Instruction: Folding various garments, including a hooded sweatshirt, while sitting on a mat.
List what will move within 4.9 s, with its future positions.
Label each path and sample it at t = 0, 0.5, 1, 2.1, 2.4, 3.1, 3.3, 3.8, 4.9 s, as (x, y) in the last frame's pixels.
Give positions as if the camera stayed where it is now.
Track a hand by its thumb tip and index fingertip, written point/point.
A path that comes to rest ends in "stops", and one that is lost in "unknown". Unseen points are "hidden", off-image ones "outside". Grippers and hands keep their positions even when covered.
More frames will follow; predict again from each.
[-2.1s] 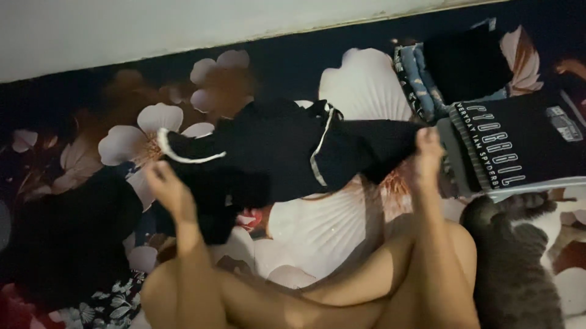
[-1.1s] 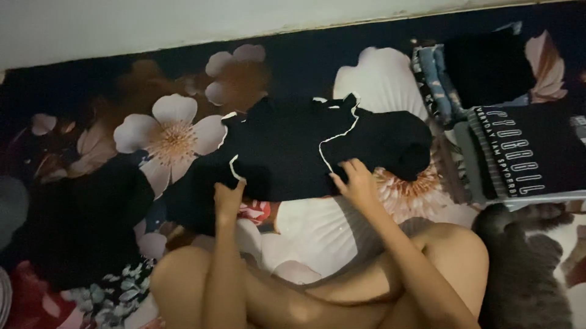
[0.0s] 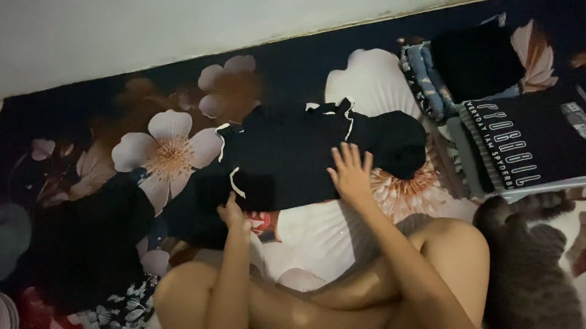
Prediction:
black long-sleeved top with white trim: (288, 160) (288, 160) (288, 163) (295, 161) (292, 157) (300, 166) (299, 168) (300, 184) (302, 180)
left hand: (233, 190)/(232, 194) (222, 190)/(219, 196) (219, 183)/(198, 192) (230, 185)/(234, 196) (199, 183)/(205, 186) (216, 190)/(224, 181) (207, 185)/(220, 176) (198, 169)/(218, 172) (226, 202)/(223, 205)
right hand: (327, 174)/(331, 152) (356, 176)/(367, 163) (381, 164)/(380, 167) (394, 162)/(395, 161) (404, 156)/(407, 155) (398, 164)/(395, 153) (411, 145)/(413, 140) (388, 117)/(396, 110) (410, 169)/(399, 165)

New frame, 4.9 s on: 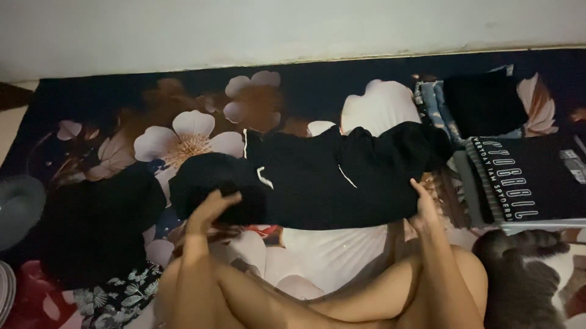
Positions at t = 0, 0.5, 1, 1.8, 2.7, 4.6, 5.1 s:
black long-sleeved top with white trim: (309, 181) (313, 178) (322, 137) (301, 143) (307, 166) (362, 23) (379, 102)
left hand: (236, 194)/(232, 198) (189, 164)/(201, 159) (152, 44)/(134, 36) (217, 181)/(210, 185) (271, 155)/(271, 139) outside (311, 108)/(309, 94)
right hand: (412, 180)/(401, 177) (442, 158)/(433, 165) (511, 15)/(494, 19) (398, 173)/(399, 172) (350, 148)/(346, 132) unknown

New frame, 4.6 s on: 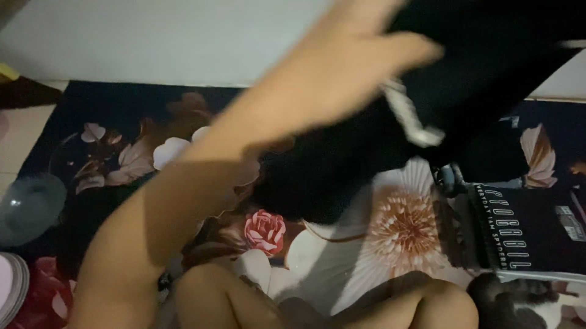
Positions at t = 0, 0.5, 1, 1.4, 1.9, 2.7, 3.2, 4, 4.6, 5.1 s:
black long-sleeved top with white trim: (403, 114) (395, 155) (377, 191) (346, 178) (315, 192) (317, 171) (315, 183) (322, 175) (316, 175) (317, 181)
left hand: (410, 55)/(433, 11) (336, 164)/(333, 144) (277, 244)/(262, 230) (242, 232)/(230, 231) (240, 145)/(225, 135) (248, 146)/(233, 129) (271, 215)/(262, 190) (278, 272)/(290, 253) (270, 271)/(270, 268) (285, 247)/(285, 219)

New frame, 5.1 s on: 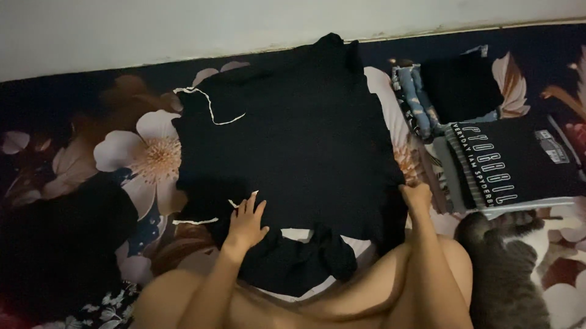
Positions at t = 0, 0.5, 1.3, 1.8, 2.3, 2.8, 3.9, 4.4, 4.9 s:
black long-sleeved top with white trim: (288, 155) (295, 164) (298, 133) (286, 122) (286, 136) (287, 135) (293, 134) stops
left hand: (266, 229)/(261, 201) (275, 208)/(262, 200) (243, 62)/(241, 48) (224, 66)/(221, 53) (167, 115)/(159, 116) (214, 147)/(203, 126) (283, 168)/(281, 142) (275, 204)/(268, 175) (291, 265)/(298, 239)
right hand: (398, 186)/(406, 184) (372, 127)/(399, 113) (353, 46)/(362, 40) (316, 73)/(324, 42) (326, 118)/(328, 94) (323, 124)/(325, 100) (326, 183)/(319, 156) (354, 192)/(358, 164) (350, 209)/(349, 194)

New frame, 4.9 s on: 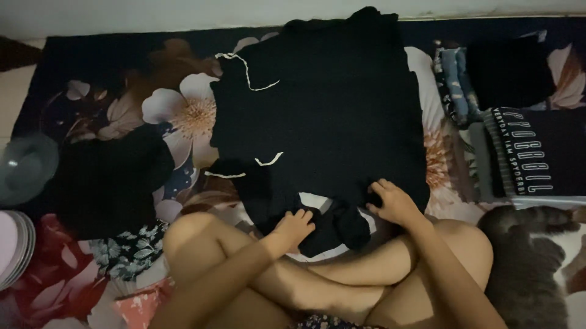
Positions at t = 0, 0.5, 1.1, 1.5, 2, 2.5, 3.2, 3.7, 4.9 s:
black long-sleeved top with white trim: (320, 119) (318, 119) (316, 121) (316, 126) (317, 117) (314, 94) (308, 88) (314, 87) (314, 88)
left hand: (300, 252)/(311, 227) (301, 206)/(303, 197) (251, 195)/(244, 161) (287, 237)/(296, 215) (275, 213)/(273, 214) (252, 72)/(250, 69) (200, 148)/(195, 145) (214, 151)/(205, 149) (216, 153)/(209, 140)
right hand: (370, 205)/(371, 189) (373, 206)/(364, 190) (380, 202)/(372, 184) (381, 196)/(376, 184) (403, 186)/(395, 176) (413, 101)/(416, 95) (385, 133)/(410, 101) (408, 114)/(412, 116) (404, 152)/(412, 144)

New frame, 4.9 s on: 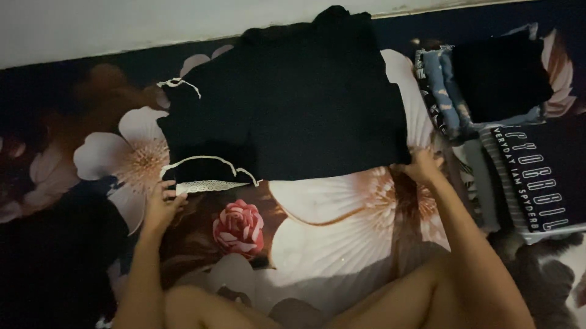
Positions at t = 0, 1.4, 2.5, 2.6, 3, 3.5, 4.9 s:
black long-sleeved top with white trim: (288, 110) (307, 144) (303, 175) (302, 175) (302, 171) (305, 175) (293, 170)
left hand: (186, 196)/(175, 182) (190, 227)/(182, 220) (286, 226)/(290, 212) (284, 218)/(286, 204) (285, 202)/(286, 193) (282, 194)/(276, 189) (182, 217)/(174, 216)
right hand: (392, 168)/(398, 157) (421, 205)/(425, 189) (394, 218)/(404, 206) (413, 201)/(424, 189) (387, 164)/(381, 154) (397, 136)/(396, 127) (330, 209)/(333, 183)

